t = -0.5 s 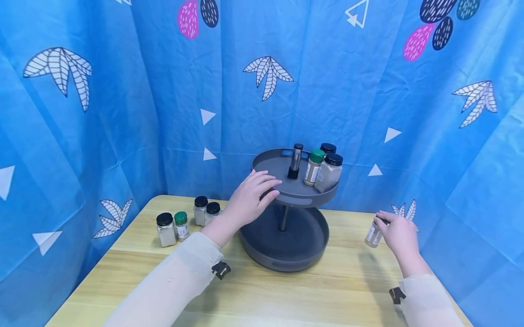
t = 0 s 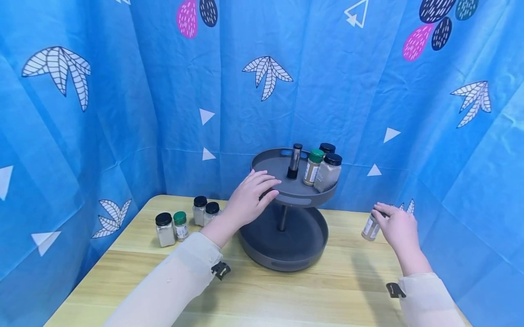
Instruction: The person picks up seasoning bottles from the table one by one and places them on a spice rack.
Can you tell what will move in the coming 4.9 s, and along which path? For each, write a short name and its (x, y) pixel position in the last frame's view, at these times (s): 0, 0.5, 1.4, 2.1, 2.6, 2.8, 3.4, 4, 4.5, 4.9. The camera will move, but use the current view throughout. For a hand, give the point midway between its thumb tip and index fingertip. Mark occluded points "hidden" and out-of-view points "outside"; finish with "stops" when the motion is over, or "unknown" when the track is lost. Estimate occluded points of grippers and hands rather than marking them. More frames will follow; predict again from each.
green-capped spice bottle: (372, 227) (370, 220) (366, 209) (360, 196) (356, 186) (352, 183) (335, 174) (319, 173) (313, 178) (311, 179)
right hand: (372, 209) (372, 201) (368, 188) (363, 173) (359, 162) (356, 159) (337, 149) (318, 150) (310, 158) (308, 162)

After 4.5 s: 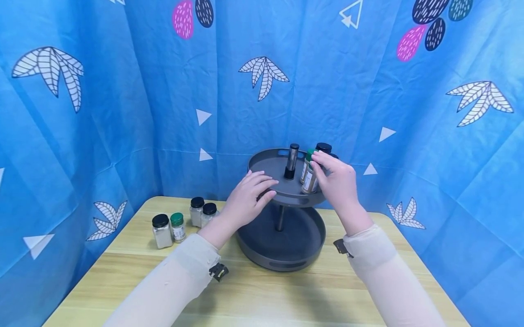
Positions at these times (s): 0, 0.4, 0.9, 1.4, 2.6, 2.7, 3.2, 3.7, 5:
right hand: (308, 158) (306, 162) (305, 162) (308, 163) (316, 180) (317, 182) (318, 192) (313, 213) (307, 244)

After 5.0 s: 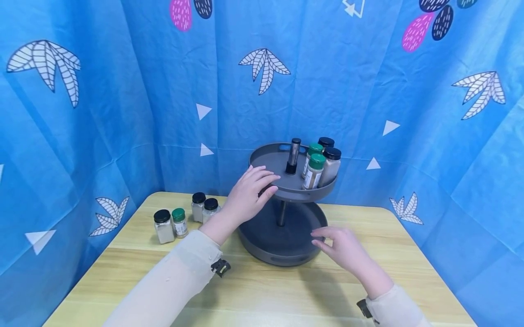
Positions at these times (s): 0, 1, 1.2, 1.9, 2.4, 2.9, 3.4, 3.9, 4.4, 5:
right hand: (309, 240) (306, 251) stops

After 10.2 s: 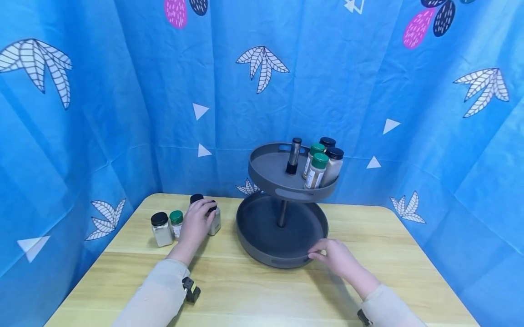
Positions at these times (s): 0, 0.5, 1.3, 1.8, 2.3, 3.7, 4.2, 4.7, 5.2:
black-capped square spice jar: (214, 220) (213, 220) (214, 224) (216, 227) (223, 227) (253, 232) (265, 233) (275, 234) (283, 239)
left hand: (212, 207) (212, 208) (212, 210) (215, 213) (221, 213) (253, 216) (267, 217) (276, 220) (287, 224)

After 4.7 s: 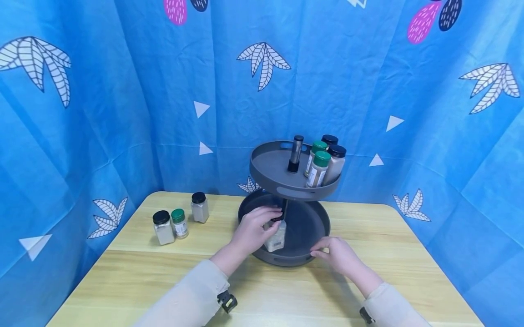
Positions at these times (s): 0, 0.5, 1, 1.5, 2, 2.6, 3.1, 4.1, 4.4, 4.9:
black-capped square spice jar: (276, 233) (285, 238) (292, 239) (296, 243) stops
left hand: (278, 219) (289, 223) (296, 226) (299, 232) (301, 236) (299, 241) (298, 240) (289, 239) (282, 238) (268, 232)

